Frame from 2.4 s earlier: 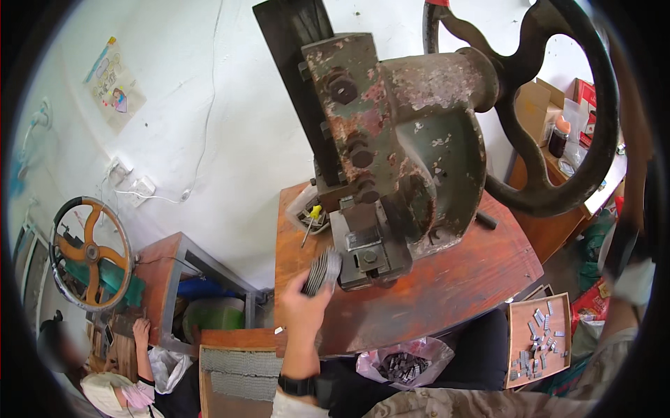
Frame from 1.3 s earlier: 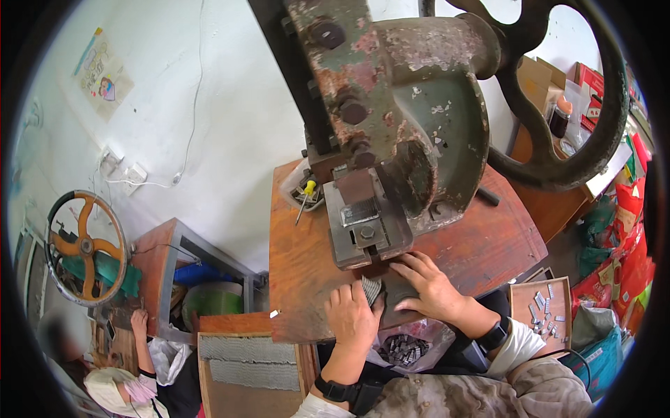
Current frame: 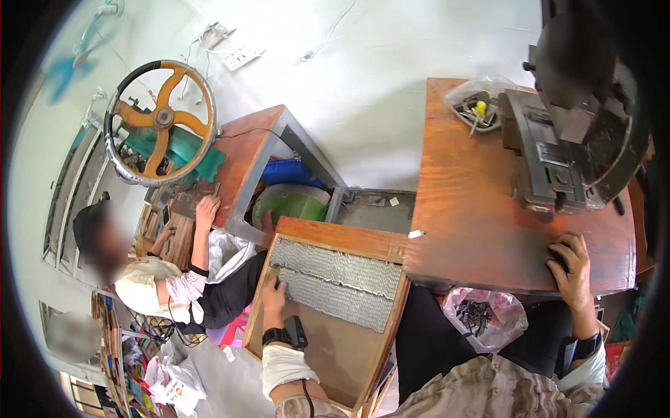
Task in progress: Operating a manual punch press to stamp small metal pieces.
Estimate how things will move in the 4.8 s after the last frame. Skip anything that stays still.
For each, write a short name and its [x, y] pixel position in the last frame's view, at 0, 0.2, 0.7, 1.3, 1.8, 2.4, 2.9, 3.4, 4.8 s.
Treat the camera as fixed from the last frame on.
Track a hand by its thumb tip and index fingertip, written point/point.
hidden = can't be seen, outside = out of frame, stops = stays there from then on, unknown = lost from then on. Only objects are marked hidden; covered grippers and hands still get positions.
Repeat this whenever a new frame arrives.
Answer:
stack of small metal strips: [281, 281] [281, 281] [282, 279] [414, 198] [529, 155] [539, 160] [540, 155] [533, 156] [538, 160]
left hand: [281, 282]/[271, 276] [285, 286]/[277, 277] [285, 288]/[277, 274] [413, 207]/[412, 186] [541, 142]/[523, 131] [509, 151]/[518, 129] [514, 151]/[525, 124] [518, 155]/[524, 128] [527, 160]/[530, 132]
right hand: [553, 265]/[556, 250] [555, 263]/[559, 248] [555, 263]/[560, 248] [539, 268]/[546, 252] [536, 270]/[542, 253] [556, 178]/[569, 158] [538, 170]/[559, 131] [589, 178]/[602, 133] unknown

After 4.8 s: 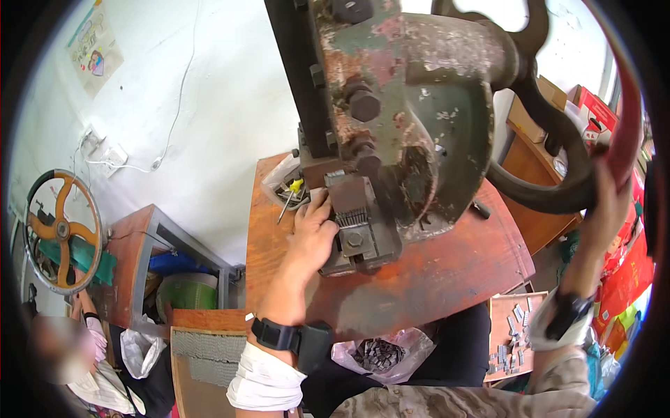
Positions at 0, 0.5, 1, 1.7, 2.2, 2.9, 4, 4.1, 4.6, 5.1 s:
stack of small metal strips: [352, 218] [326, 202] [286, 271] [343, 305] [348, 311] [344, 354] hidden hidden hidden hidden
stack of small metal strips: hidden hidden hidden hidden hidden hidden [201, 368] [201, 367] [187, 362] [323, 217]
left hand: [337, 225]/[340, 194] [355, 212]/[333, 196] [297, 279]/[281, 267] [350, 320]/[318, 285] [358, 314]/[340, 301] [348, 352]/[338, 348] [206, 372]/[195, 362] [207, 373]/[196, 363] [191, 362]/[188, 355] [330, 222]/[320, 212]

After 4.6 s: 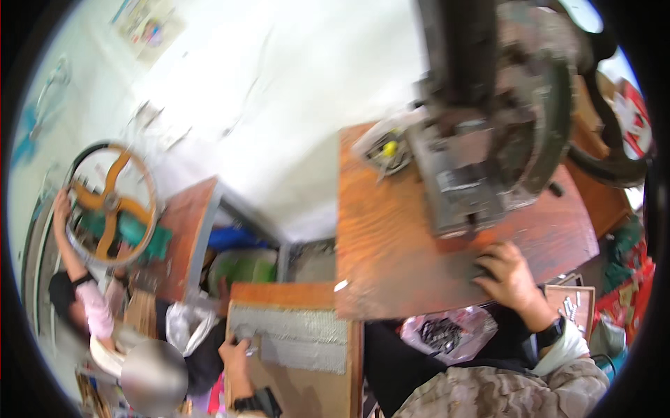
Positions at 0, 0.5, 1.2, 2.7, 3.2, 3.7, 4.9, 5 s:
stack of small metal strips: [245, 339] [427, 179] [441, 187] [448, 182] [449, 179] [448, 186] [456, 181] [445, 176]
left hand: [250, 338]/[246, 331] [436, 184]/[422, 175] [423, 184]/[424, 159] [428, 179]/[425, 156] [431, 182]/[434, 159] [433, 188]/[433, 161] [455, 190]/[456, 167] [467, 179]/[438, 159]
right hand: [479, 282]/[482, 263] [473, 284]/[475, 266] [482, 213]/[494, 182] [461, 193]/[468, 155] [457, 193]/[466, 148] unknown

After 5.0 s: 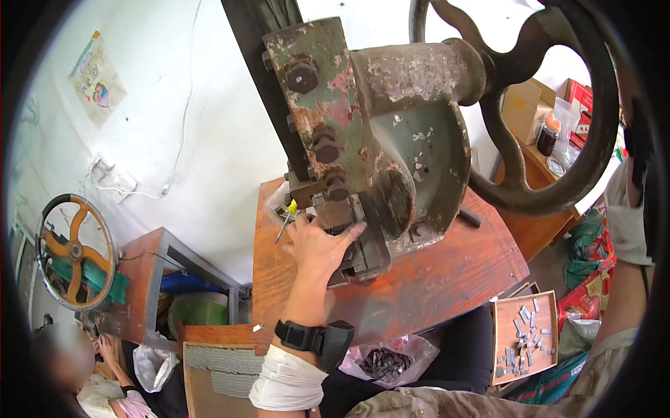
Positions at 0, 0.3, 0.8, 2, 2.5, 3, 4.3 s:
stack of small metal strips: [338, 229] [324, 226] [302, 306] [313, 364] [329, 372] hidden hidden
left hand: [358, 230]/[333, 213] [338, 229]/[319, 216] [311, 315]/[290, 301] [287, 346]/[321, 352] [305, 358]/[337, 360] [298, 377]/[296, 375] [226, 387]/[213, 379]
right hand: outside outside [586, 151]/[588, 123] [449, 278]/[448, 269] [449, 278]/[448, 269] [453, 276]/[452, 268] [466, 267]/[463, 261]

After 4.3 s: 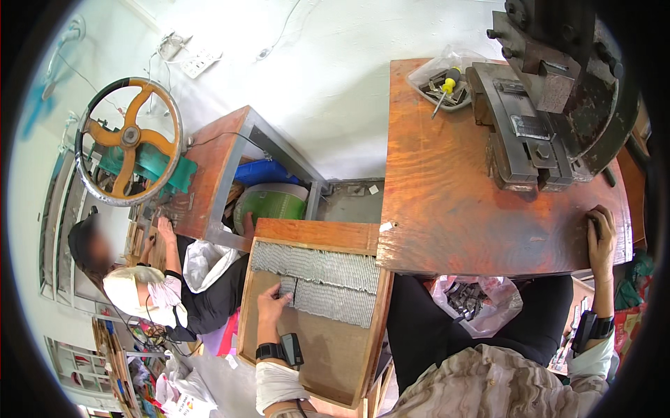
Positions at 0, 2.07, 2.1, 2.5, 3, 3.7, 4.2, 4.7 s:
stack of small metal strips: [287, 291] [514, 129] [510, 130] [515, 133] [516, 131] [512, 133] [511, 137] [507, 136]
left hand: [291, 296]/[277, 284] [515, 112]/[505, 102] [508, 115]/[503, 101] [485, 130]/[492, 102] [489, 129]/[496, 101] [496, 128]/[497, 104] [494, 131]/[495, 109] [491, 133]/[493, 113]
right hand: [594, 223]/[593, 216] [580, 228]/[584, 218] [580, 228]/[585, 218] [540, 162]/[553, 134] [525, 146]/[535, 107] [586, 163]/[597, 115] unknown

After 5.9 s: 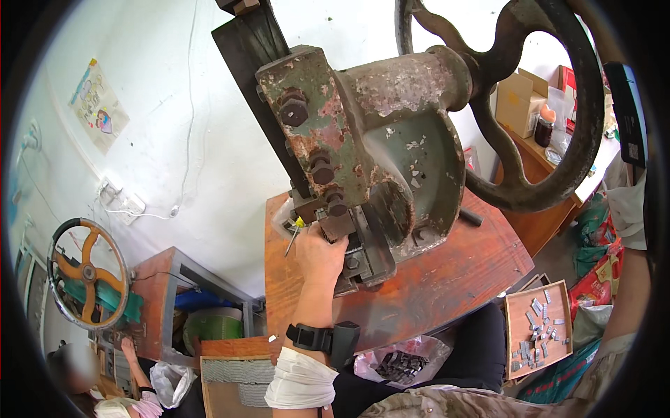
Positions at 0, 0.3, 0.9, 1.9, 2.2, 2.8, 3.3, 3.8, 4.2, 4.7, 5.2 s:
stack of small metal strips: [334, 236] [306, 311] [328, 320] hidden hidden hidden hidden hidden hidden hidden hidden
stack of small metal strips: hidden hidden hidden [248, 394] [248, 395] [247, 395] [241, 398] [315, 271] [343, 243] stops
left hand: [344, 235]/[329, 227] [314, 315]/[294, 306] [336, 318]/[318, 310] [297, 385]/[289, 384] [248, 397]/[238, 391] [252, 399]/[242, 389] [241, 399]/[234, 395] [314, 271]/[308, 267] [351, 230]/[333, 226] [324, 244]/[323, 227] [330, 245]/[333, 221]

